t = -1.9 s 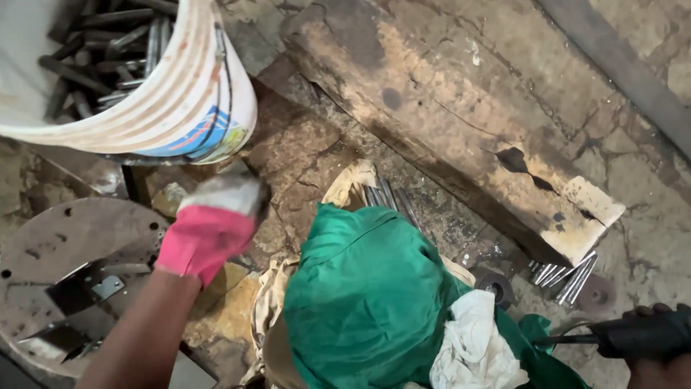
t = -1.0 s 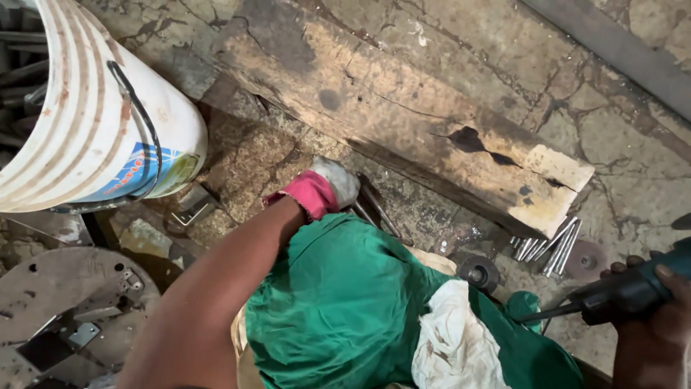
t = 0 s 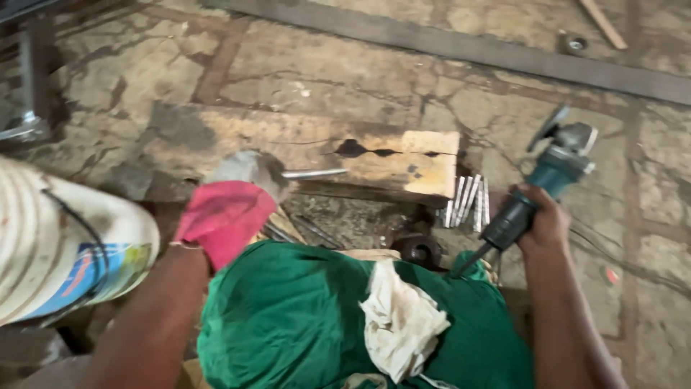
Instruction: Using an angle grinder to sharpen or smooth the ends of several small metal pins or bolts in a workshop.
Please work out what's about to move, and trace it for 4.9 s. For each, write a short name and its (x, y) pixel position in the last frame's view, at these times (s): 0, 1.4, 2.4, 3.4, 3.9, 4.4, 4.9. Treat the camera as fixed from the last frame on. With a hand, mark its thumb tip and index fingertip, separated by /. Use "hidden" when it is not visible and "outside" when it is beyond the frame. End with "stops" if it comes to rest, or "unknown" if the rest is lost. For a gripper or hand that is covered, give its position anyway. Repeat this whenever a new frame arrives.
teal angle grinder: (551, 176) (475, 200) (456, 201) (441, 203) (447, 199) (449, 200) (435, 203)
steel pin: (307, 174) (390, 196) (388, 196) stops
left hand: (272, 193)/(277, 180) (376, 210)/(369, 204) (374, 213)/(367, 204) (370, 211)/(366, 205) (372, 215)/(365, 206) (368, 211)/(364, 206) (365, 209)/(363, 200)
right hand: (526, 187)/(518, 187) (469, 227)/(497, 196) (453, 229)/(481, 198) (440, 230)/(463, 200) (444, 227)/(470, 194) (445, 227)/(471, 196) (434, 229)/(457, 200)

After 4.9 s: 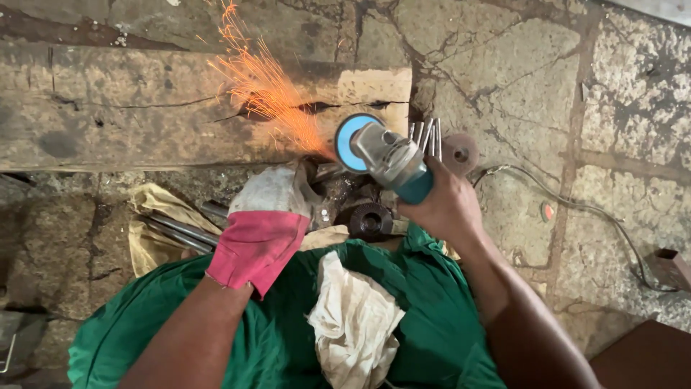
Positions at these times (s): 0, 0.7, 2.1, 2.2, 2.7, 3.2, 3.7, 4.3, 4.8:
teal angle grinder: (401, 170) (419, 154) (406, 156) (409, 156) (406, 155) (418, 160) (398, 168) (403, 165) (403, 159)
right hand: (402, 208)/(427, 163) (421, 195)/(447, 147) (408, 196)/(430, 154) (409, 195)/(433, 152) (407, 199)/(429, 159) (420, 200)/(443, 157) (402, 209)/(422, 165) (407, 207)/(428, 161) (400, 201)/(424, 161)

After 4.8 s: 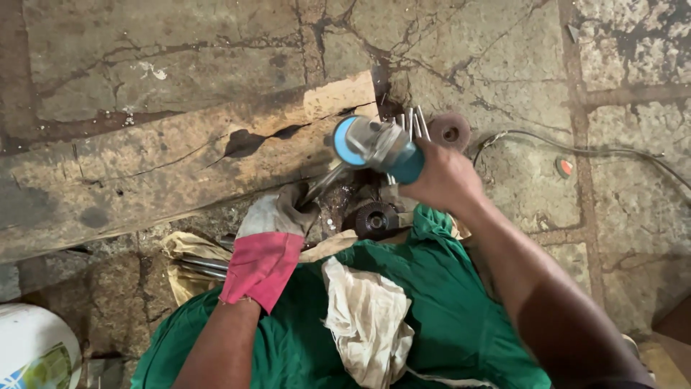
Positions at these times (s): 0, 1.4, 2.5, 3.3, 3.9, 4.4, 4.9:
teal angle grinder: (393, 152) (380, 162) (385, 158) (370, 174) (410, 136) (402, 145) (371, 167)
steel pin: (324, 184) (317, 185) (316, 183) (306, 192) (322, 178) (319, 178) (308, 188)
left hand: (315, 206)/(304, 191) (311, 203)/(305, 192) (302, 200)/(294, 188) (309, 203)/(297, 189) (299, 205)/(291, 196) (303, 205)/(292, 192) (296, 202)/(296, 193)
right hand: (397, 194)/(417, 149) (393, 201)/(404, 155) (395, 199)/(409, 151) (383, 213)/(393, 157) (419, 179)/(433, 128) (413, 186)/(429, 133) (385, 206)/(399, 152)

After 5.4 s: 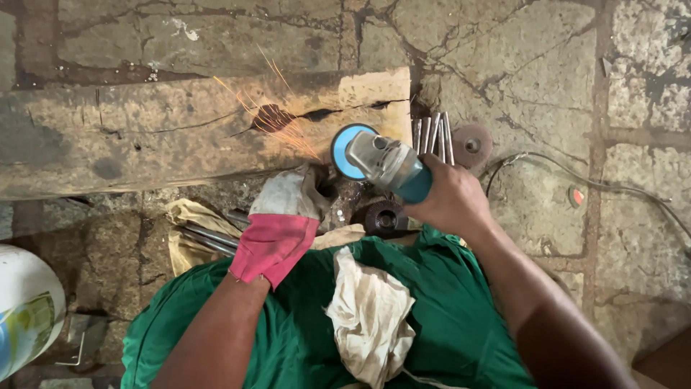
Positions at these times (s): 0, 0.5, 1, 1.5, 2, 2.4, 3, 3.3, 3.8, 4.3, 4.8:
teal angle grinder: (397, 170) (436, 141) (430, 149) (402, 166) (411, 161) (424, 153) (439, 146) (419, 157) (411, 162) (422, 153) (451, 143)
steel pin: (334, 180) (346, 170) (347, 169) (338, 176) (344, 173) (348, 171) stops
left hand: (320, 199)/(317, 181) (325, 194)/(314, 177) (323, 190)/(315, 177) (325, 195)/(322, 179) (334, 194)/(322, 179) (329, 192)/(319, 177) (325, 195)/(324, 182) (329, 197)/(326, 180) (331, 201)/(324, 182) (336, 197)/(325, 182) (318, 190)/(317, 182)
right hand: (404, 212)/(422, 158) (437, 182)/(462, 133) (438, 190)/(459, 143) (411, 207)/(426, 162) (421, 202)/(437, 153) (430, 195)/(451, 148) (445, 189)/(468, 139) (426, 199)/(442, 151) (418, 204)/(438, 153) (429, 196)/(448, 150) (454, 185)/(475, 136)

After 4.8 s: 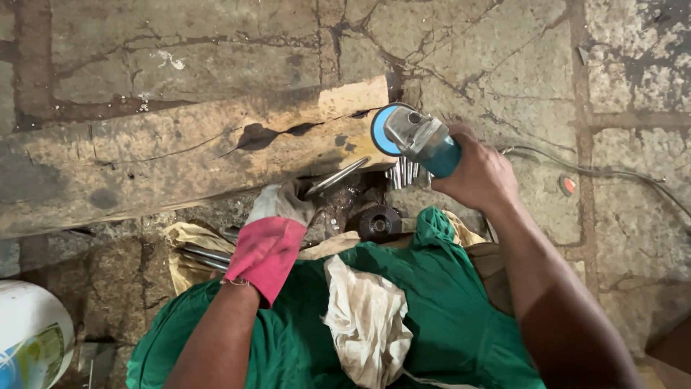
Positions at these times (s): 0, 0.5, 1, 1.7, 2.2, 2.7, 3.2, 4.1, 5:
teal angle grinder: (429, 144) (424, 149) (404, 155) (392, 165) (420, 144) (426, 145) (421, 146) (390, 170) (392, 165)
right hand: (435, 184)/(451, 135) (432, 189)/(449, 142) (413, 193)/(430, 145) (402, 205)/(418, 154) (424, 186)/(444, 133) (432, 187)/(451, 133) (429, 189)/(445, 138) (399, 209)/(412, 157) (401, 205)/(415, 153)

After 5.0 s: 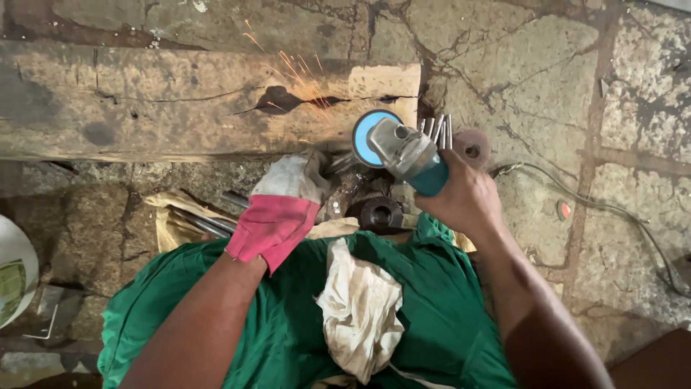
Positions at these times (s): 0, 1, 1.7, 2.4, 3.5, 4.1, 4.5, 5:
teal angle grinder: (416, 160) (424, 155) (447, 141) (419, 159) (458, 147) (451, 149) (434, 153) (417, 164)
steel pin: (344, 162) (351, 162) (355, 160) (351, 162) (359, 161) (355, 155) (356, 158) (348, 160)
left hand: (326, 177)/(325, 167) (334, 184)/(325, 172) (334, 181)/(323, 165) (335, 182)/(328, 166) (327, 172)/(328, 168) (320, 162)/(327, 159) (328, 174)/(329, 167) (326, 177)/(330, 163)
right hand: (418, 202)/(440, 152) (425, 196)/(447, 150) (443, 183)/(473, 134) (424, 200)/(445, 153) (459, 189)/(485, 144) (453, 192)/(475, 150) (436, 197)/(461, 151) (420, 206)/(440, 158)

